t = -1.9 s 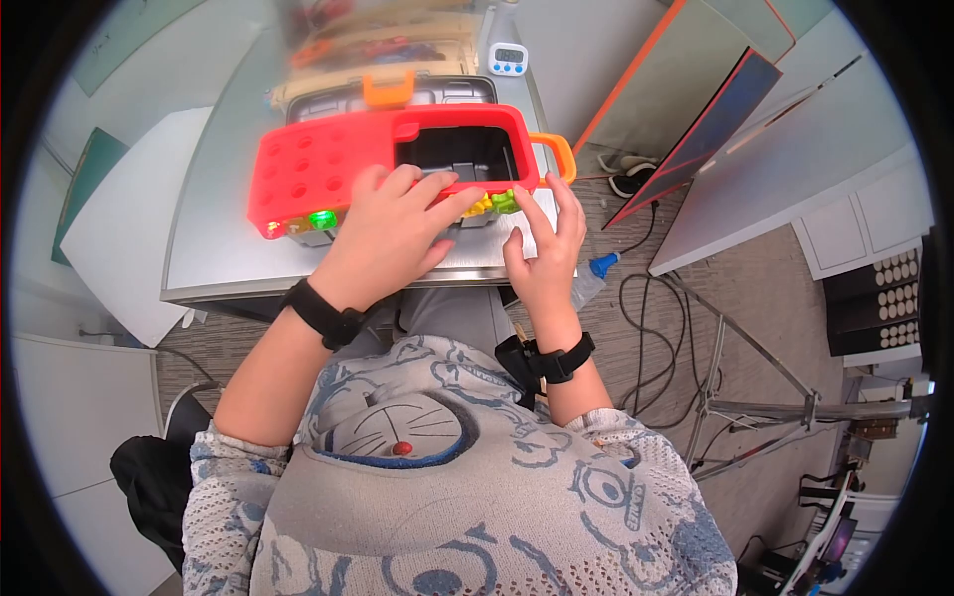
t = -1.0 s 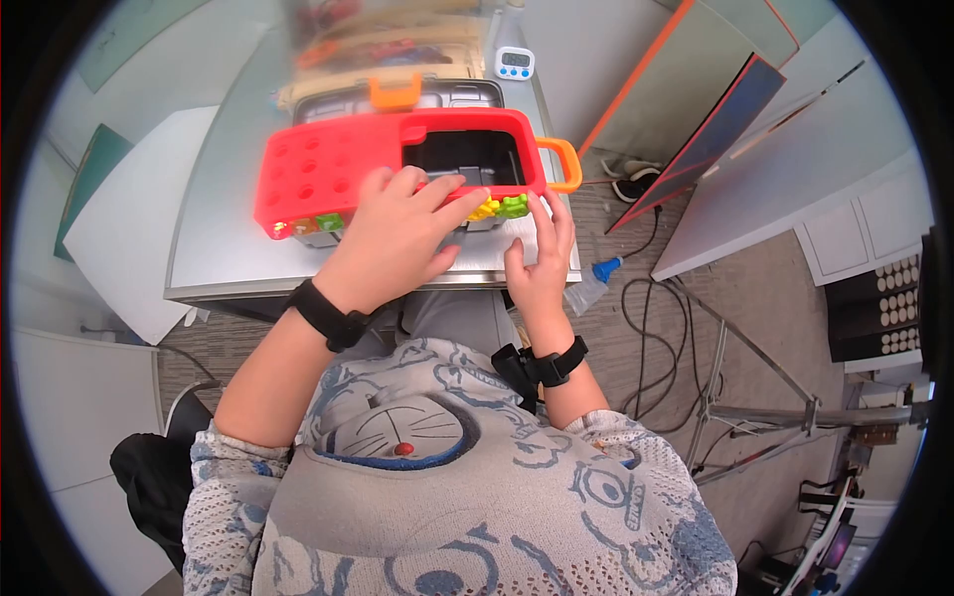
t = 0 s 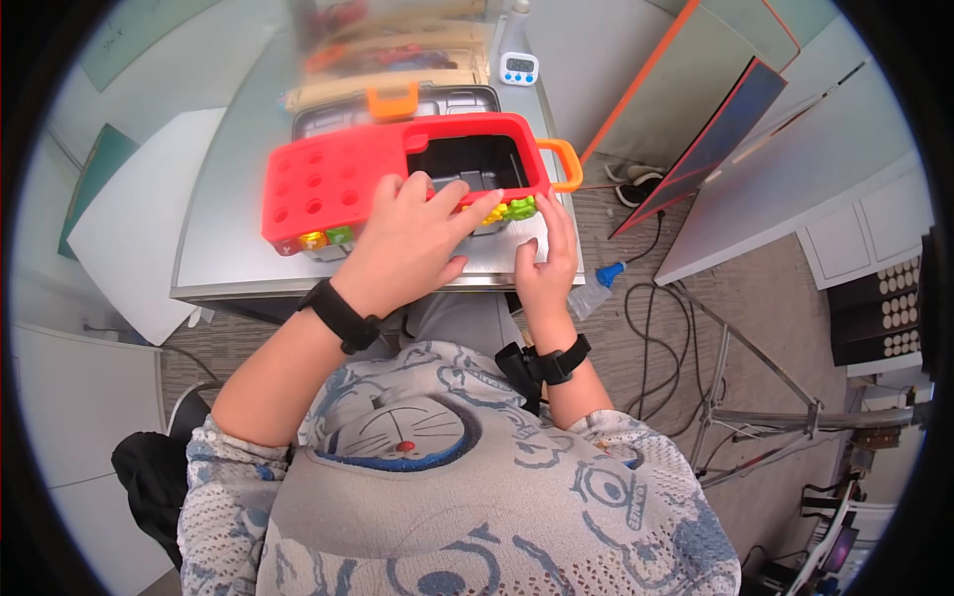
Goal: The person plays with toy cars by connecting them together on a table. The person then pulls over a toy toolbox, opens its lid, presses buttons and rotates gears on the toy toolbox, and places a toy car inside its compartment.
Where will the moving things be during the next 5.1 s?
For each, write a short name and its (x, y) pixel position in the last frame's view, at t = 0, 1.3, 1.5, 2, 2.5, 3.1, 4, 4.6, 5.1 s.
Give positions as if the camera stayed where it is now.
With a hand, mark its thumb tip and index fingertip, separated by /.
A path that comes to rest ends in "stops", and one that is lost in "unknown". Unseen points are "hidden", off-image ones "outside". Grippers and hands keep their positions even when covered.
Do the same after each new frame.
left hand: (450, 259)/(491, 197) (448, 261)/(492, 197) (451, 264)/(489, 196) (459, 263)/(497, 197) (474, 256)/(497, 195) (478, 257)/(504, 198) (477, 255)/(501, 196) stops

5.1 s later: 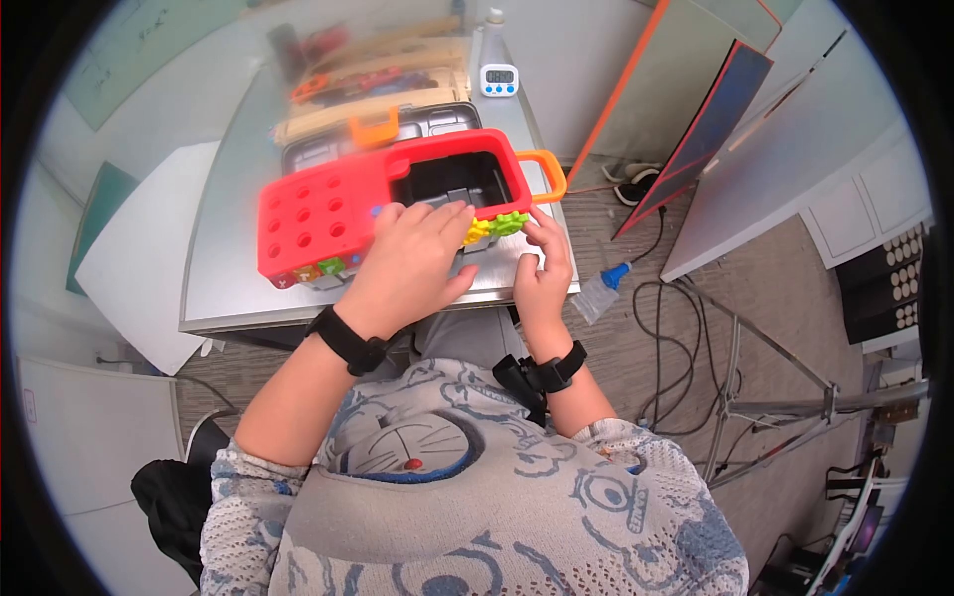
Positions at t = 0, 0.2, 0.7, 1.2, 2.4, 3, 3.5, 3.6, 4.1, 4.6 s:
left hand: (463, 269)/(469, 211) (465, 269)/(465, 215) (464, 269)/(465, 214) (466, 267)/(462, 212) (462, 273)/(476, 221) (461, 273)/(458, 226) (460, 271)/(448, 240) (460, 272)/(447, 243) (458, 291)/(458, 256) (452, 287)/(440, 256)
right hand: (533, 253)/(523, 222) (526, 257)/(512, 246) (527, 254)/(522, 214) (544, 250)/(536, 241) (534, 252)/(521, 210) (535, 258)/(525, 220) (524, 267)/(512, 238) (520, 268)/(507, 239) (506, 270)/(489, 238) (516, 268)/(503, 238)

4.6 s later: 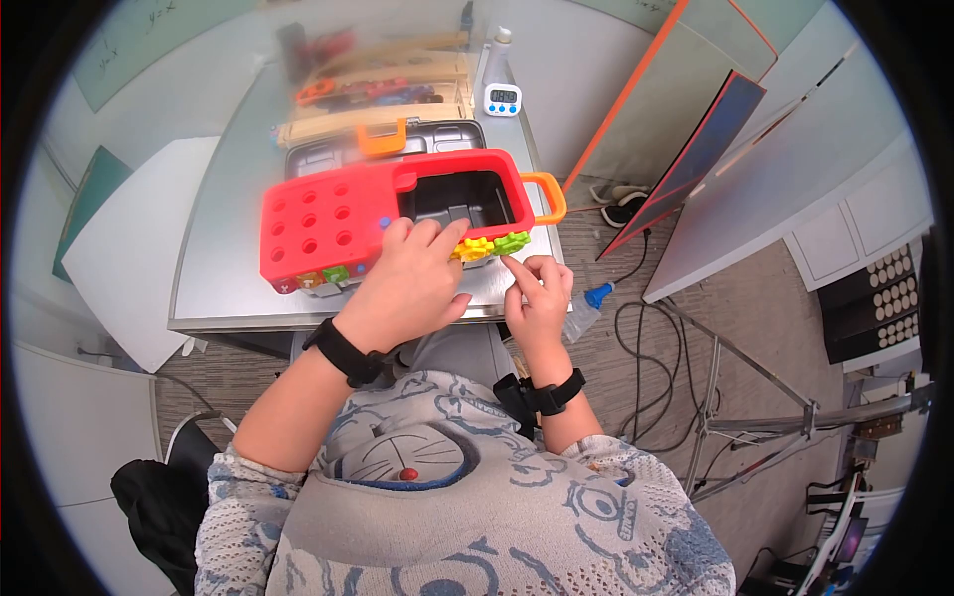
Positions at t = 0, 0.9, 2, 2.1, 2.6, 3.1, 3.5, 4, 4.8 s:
left hand: (454, 301)/(444, 271) (453, 277)/(444, 254) (455, 285)/(465, 244) (453, 283)/(458, 247) (452, 287)/(448, 264) (454, 272)/(459, 244) (452, 284)/(476, 236) (454, 284)/(470, 234) (455, 287)/(466, 236)
right hand: (514, 286)/(504, 256) (526, 279)/(524, 250) (528, 278)/(526, 242) (526, 281)/(523, 247) (500, 286)/(491, 260) (521, 277)/(523, 243) (518, 276)/(519, 230) (519, 278)/(523, 230) (500, 286)/(493, 259)

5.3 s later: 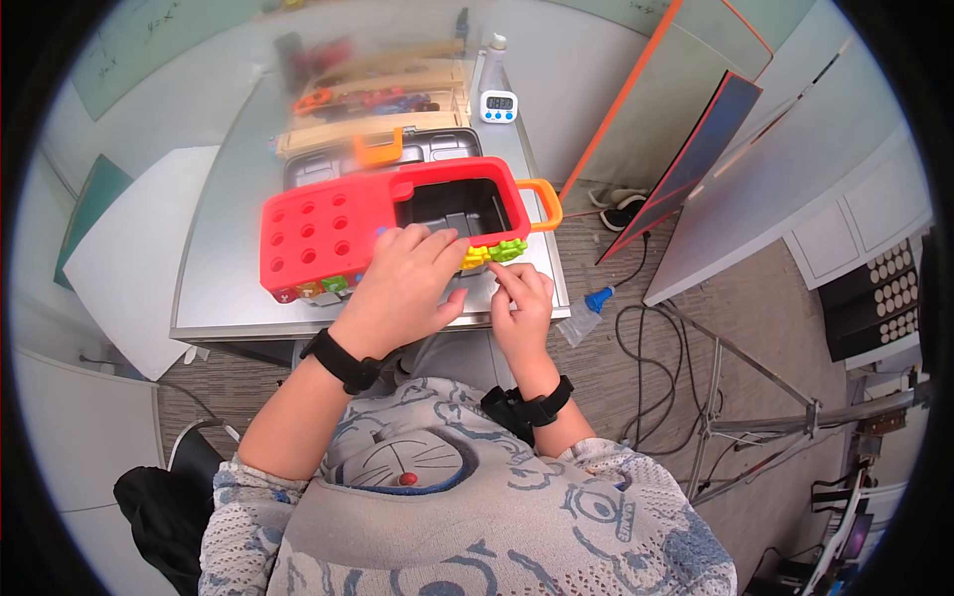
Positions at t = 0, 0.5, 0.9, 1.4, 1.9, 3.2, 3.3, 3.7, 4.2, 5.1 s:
yellow toy gear: (475, 258) (476, 258) (475, 258) (476, 258) (460, 269) stops
left hand: (451, 294)/(463, 244) (453, 294)/(463, 243) (452, 293)/(462, 240) (451, 291)/(460, 241) (453, 292)/(460, 241) (364, 257)/(352, 184) (371, 273)/(357, 197) unknown
right hand: (499, 290)/(491, 267) (519, 287)/(510, 261) (523, 278)/(517, 240) (506, 291)/(497, 265) (500, 288)/(491, 265) (422, 189)/(423, 156) (417, 210)/(416, 174) (423, 209)/(418, 179) stops

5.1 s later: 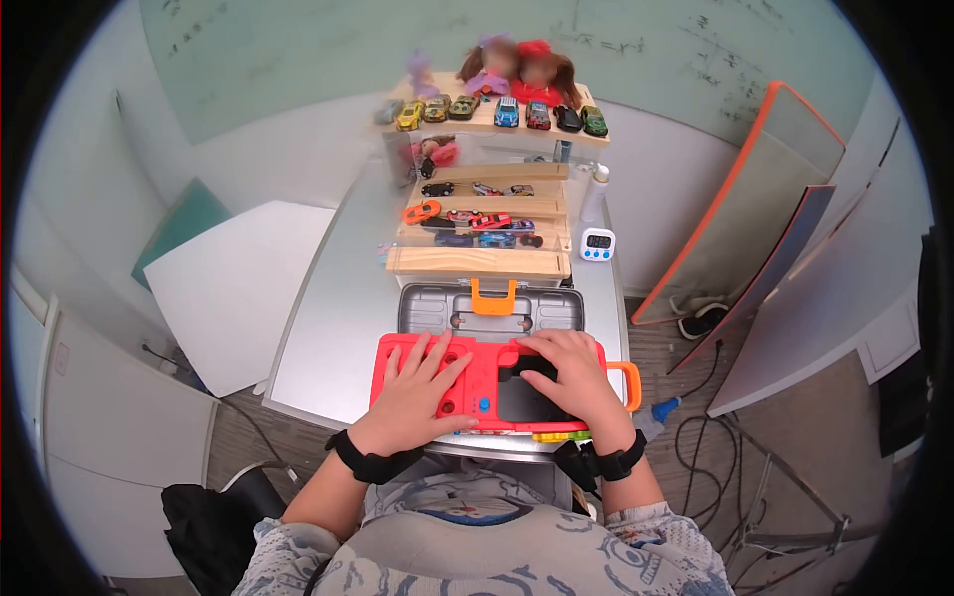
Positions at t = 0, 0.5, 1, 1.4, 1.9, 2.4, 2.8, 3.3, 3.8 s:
left hand: (474, 426)/(466, 356) (467, 408)/(454, 351) (457, 392)/(427, 332) (455, 396)/(432, 349) (446, 410)/(424, 368) (449, 410)/(427, 357) (449, 410)/(428, 363) (434, 412)/(404, 369) (449, 427)/(436, 385)
right hand: (526, 376)/(522, 343) (524, 375)/(521, 340) (525, 369)/(531, 323) (547, 366)/(553, 340) (538, 402)/(563, 358) (538, 406)/(558, 354) (541, 407)/(545, 364) (579, 396)/(603, 367) (522, 429)/(535, 388)

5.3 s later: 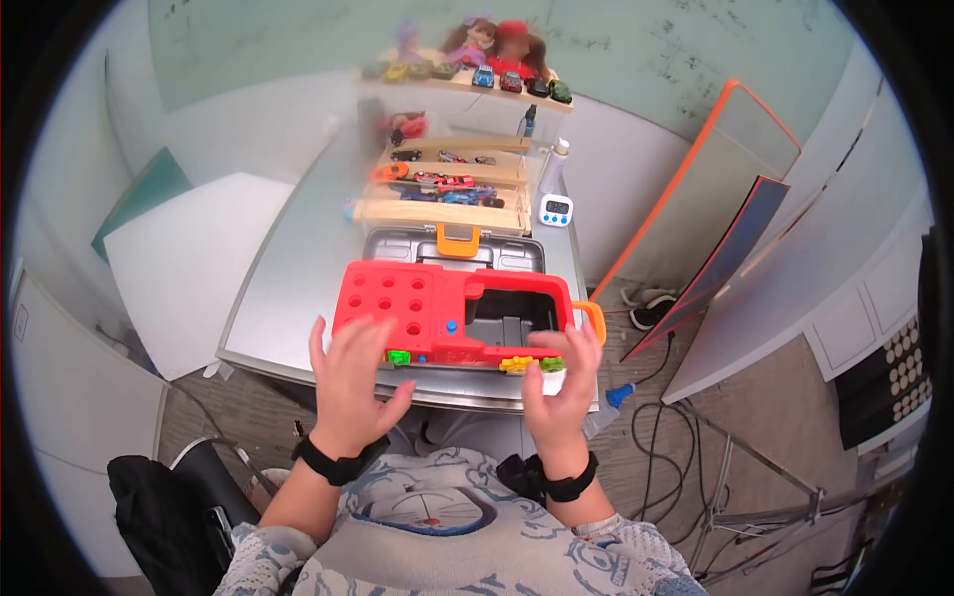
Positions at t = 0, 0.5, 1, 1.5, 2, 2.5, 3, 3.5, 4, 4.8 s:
left hand: (400, 378)/(385, 321) (353, 361)/(315, 308) (295, 348)/(283, 323) (348, 357)/(330, 316) (414, 368)/(374, 289) (393, 367)/(368, 303) (287, 336)/(262, 289) (323, 352)/(299, 309) (353, 355)/(349, 325) (335, 345)/(314, 298)
right hand: (532, 362)/(560, 323) (578, 353)/(607, 322) (605, 346)/(629, 322) (557, 359)/(585, 331) (506, 357)/(533, 306) (517, 354)/(572, 299) (607, 339)/(623, 305) (588, 351)/(617, 319) (555, 355)/(572, 326) (583, 357)/(610, 311)

